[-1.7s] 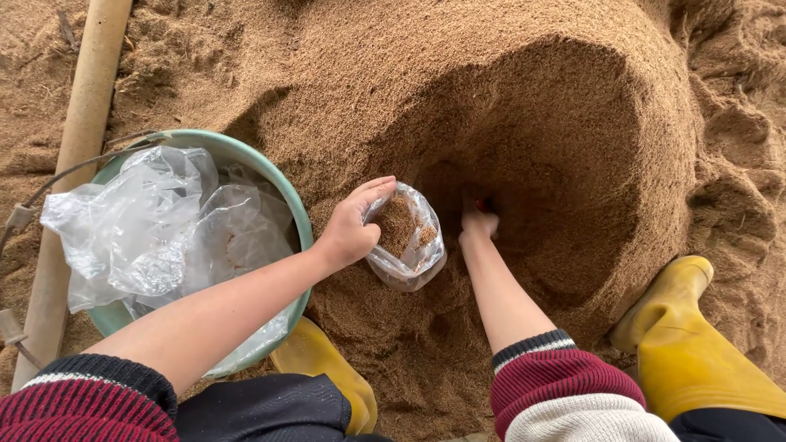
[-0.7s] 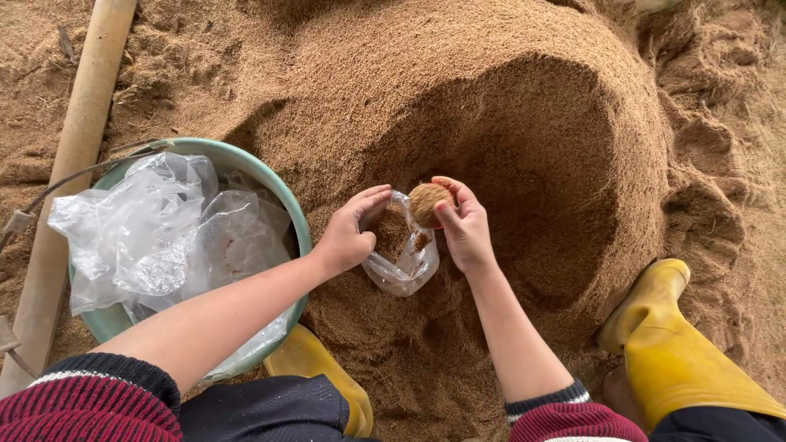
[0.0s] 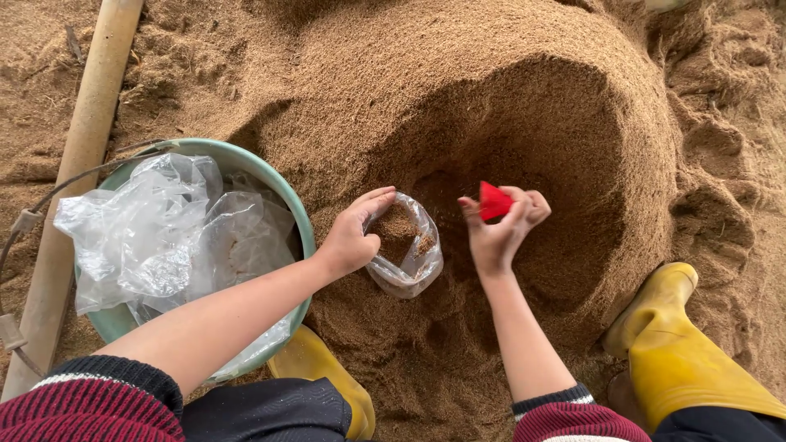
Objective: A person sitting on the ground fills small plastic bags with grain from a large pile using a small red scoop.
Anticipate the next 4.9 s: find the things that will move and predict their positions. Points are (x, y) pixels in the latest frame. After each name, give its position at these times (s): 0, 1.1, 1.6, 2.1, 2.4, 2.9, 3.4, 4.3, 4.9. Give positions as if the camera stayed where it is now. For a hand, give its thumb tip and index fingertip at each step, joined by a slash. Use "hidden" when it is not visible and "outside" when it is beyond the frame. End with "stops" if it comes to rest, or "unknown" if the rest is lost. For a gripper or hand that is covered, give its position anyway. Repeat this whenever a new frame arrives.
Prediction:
clear plastic bag of grain: (402, 246) (402, 243) (396, 251) (389, 266) (390, 265) (391, 259) (394, 252) (392, 250) (453, 292)
small red scoop: (494, 201) (455, 194) (423, 222) (512, 224) (490, 219) (446, 208) (429, 227) (442, 288) (485, 306)
left hand: (366, 239)/(396, 194) (366, 239)/(399, 195) (368, 240)/(399, 201) (384, 235)/(390, 223) (394, 238)/(399, 217) (395, 227)/(396, 222) (388, 215)/(396, 197) (389, 223)/(401, 199) (443, 264)/(460, 219)
right hand: (460, 199)/(502, 190) (483, 172)/(456, 179) (402, 234)/(421, 198) (497, 219)/(520, 217) (453, 205)/(467, 213) (467, 202)/(452, 195) (417, 245)/(418, 211) (422, 250)/(417, 261) (506, 314)/(500, 314)

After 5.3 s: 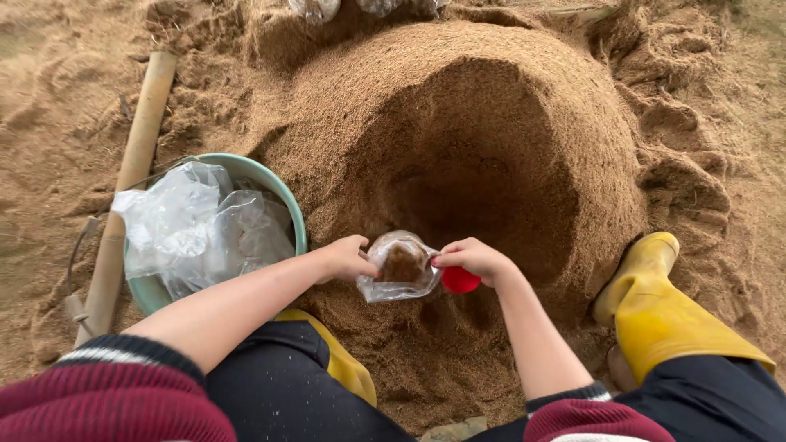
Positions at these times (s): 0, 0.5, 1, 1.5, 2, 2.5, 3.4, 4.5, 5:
clear plastic bag of grain: (399, 266) (398, 266) (387, 250) (411, 250) (408, 247) (417, 241) (396, 243) (400, 239) (400, 238)
small red scoop: (461, 277) (483, 271) (506, 263) (508, 245) (501, 222) (439, 199) (447, 202) (472, 224) (472, 224)
left hand: (377, 280)/(365, 242) (372, 255)/(374, 229) (370, 229)/(371, 204) (390, 230)/(396, 203) (385, 227)/(390, 211) (397, 247)/(412, 215) (370, 253)/(389, 214) stops
right hand: (434, 264)/(439, 270) (450, 234)/(450, 241) (485, 263)/(507, 266) (490, 249)/(511, 251) (486, 231)/(503, 227) (451, 205)/(440, 210) (456, 233)/(446, 217) (459, 162)/(460, 153) (431, 221)/(427, 205)

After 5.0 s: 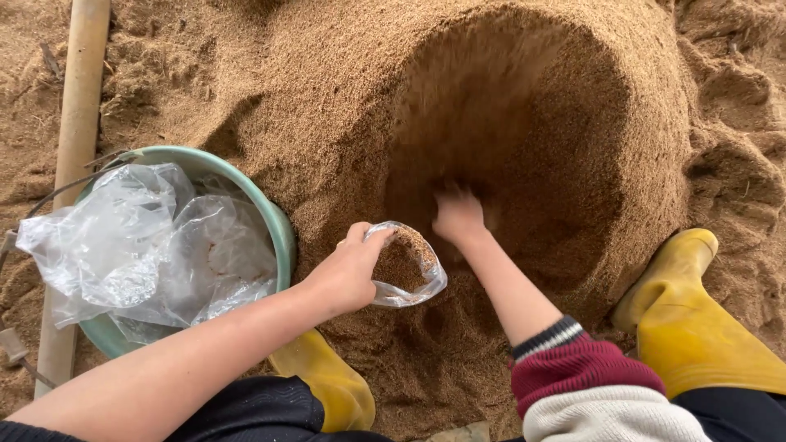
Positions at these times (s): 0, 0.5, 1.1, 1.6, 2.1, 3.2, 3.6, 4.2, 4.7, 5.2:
clear plastic bag of grain: (404, 264) (403, 272) (408, 278) (409, 280) (409, 281) (407, 273) (404, 284) stops
left hand: (363, 287)/(387, 231) (370, 296)/(389, 237) (376, 302)/(395, 244) (382, 307)/(397, 244) (378, 303)/(397, 245) (357, 286)/(395, 246) (355, 295)/(394, 250) stops
right hand: (439, 218)/(435, 197) (461, 211)/(472, 176) (450, 204)/(464, 169) (502, 195)/(534, 154) (503, 191)/(540, 157) (489, 209)/(507, 188) (489, 249)/(524, 240) (463, 269)/(472, 259) (464, 249)/(484, 263) (475, 244)/(468, 253)

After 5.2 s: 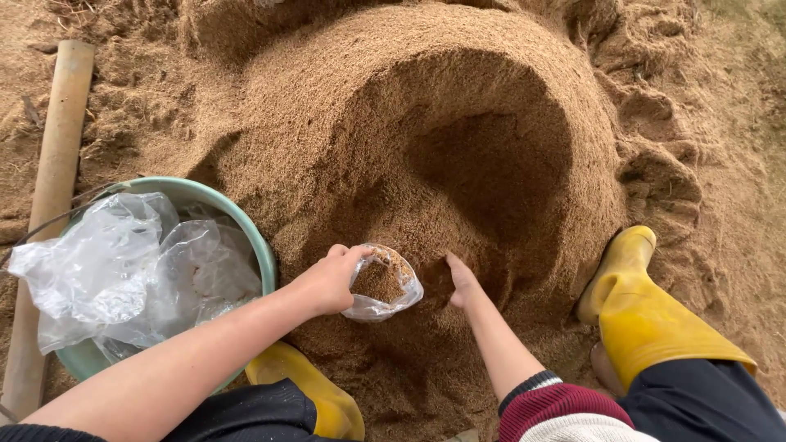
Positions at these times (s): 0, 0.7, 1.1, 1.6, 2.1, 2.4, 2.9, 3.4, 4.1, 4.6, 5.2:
small red scoop: hidden hidden hidden hidden hidden hidden hidden hidden (453, 265) (455, 249) (449, 279)
left hand: (335, 297)/(370, 253) (346, 307)/(366, 251) (338, 302)/(364, 255) (333, 307)/(365, 257) (349, 307)/(366, 258) (349, 305)/(367, 254) (343, 283)/(369, 252) (355, 300)/(377, 273) (357, 287)/(371, 272) (384, 265)/(378, 250) (396, 261)/(401, 262)
right hand: (444, 249)/(439, 260) (438, 162)/(465, 131) (386, 167)/(392, 128) (414, 196)/(416, 193) (441, 199)/(461, 196) (476, 214)/(490, 195) (472, 266)/(478, 274) (439, 239)/(437, 248) (460, 262)/(448, 262) (437, 260)/(462, 239) (453, 291)/(462, 259)

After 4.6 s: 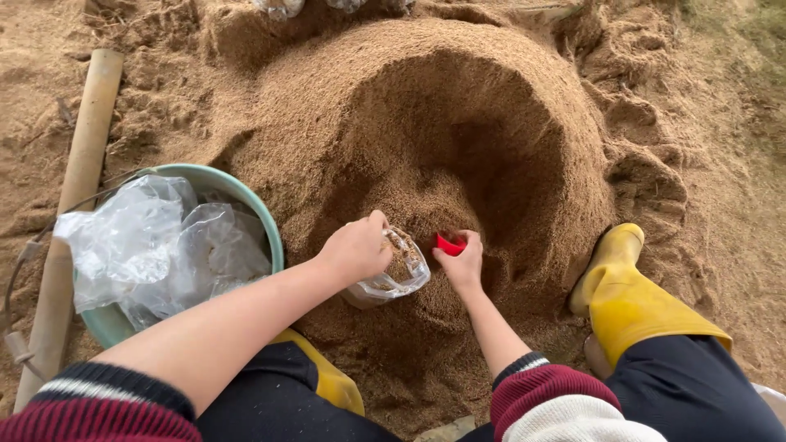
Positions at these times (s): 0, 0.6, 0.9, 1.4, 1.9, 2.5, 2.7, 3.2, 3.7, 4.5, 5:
clear plastic bag of grain: (391, 268) (391, 280) (387, 271) (386, 266) (390, 265) (380, 257) (385, 265) (373, 262) stops
small red scoop: (450, 244) (445, 276) (439, 247) (442, 223) (408, 241) (458, 257) (458, 262) (481, 291) (432, 267) (404, 248) (428, 216)
left hand: (383, 247)/(378, 235) (394, 248)/(399, 250) (388, 249)/(376, 222) (389, 238)/(364, 225) (384, 229)/(365, 227) (379, 279)/(324, 248) (357, 280)/(324, 249) (362, 321)/(349, 260) (356, 365)/(361, 290) (370, 360)/(372, 310) (370, 377)/(366, 337)
right hand: (433, 253)/(456, 236) (448, 286)/(457, 257) (409, 261)/(437, 229) (431, 237)/(432, 211) (428, 245)/(393, 233) (479, 272)/(448, 236) (469, 279)/(455, 245) (490, 303)/(490, 288) (428, 283)/(437, 257) (414, 258)/(409, 225) (425, 217)/(410, 219)

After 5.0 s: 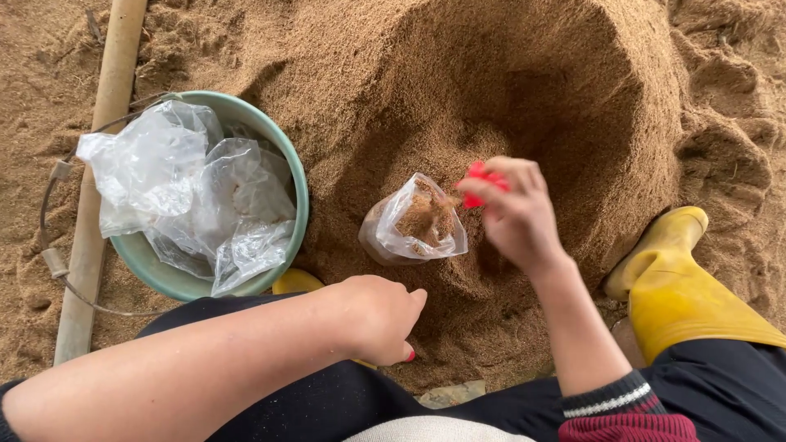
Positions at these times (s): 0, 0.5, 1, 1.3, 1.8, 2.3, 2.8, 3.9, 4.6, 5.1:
small red scoop: (481, 185) (488, 237) (477, 216) (482, 200) (444, 204) (504, 203) (469, 235) (446, 201) (488, 191) (465, 234)
left hand: (404, 353)/(401, 309) (400, 361)/(405, 310) (400, 364)/(407, 310) (404, 361)/(400, 319) (412, 362)/(402, 331) (407, 352)/(390, 340) (409, 358)/(399, 328) (411, 358)/(398, 334) (379, 348)/(371, 355) (357, 370)/(357, 367)
right hand: (477, 186)/(461, 187) (485, 249)/(493, 224) (466, 235)/(485, 204) (466, 220)/(491, 190) (448, 224)/(441, 213) (521, 218)/(497, 186) (470, 247)/(475, 224) (449, 218)/(458, 190) (501, 204)/(471, 179) (461, 247)/(471, 226)

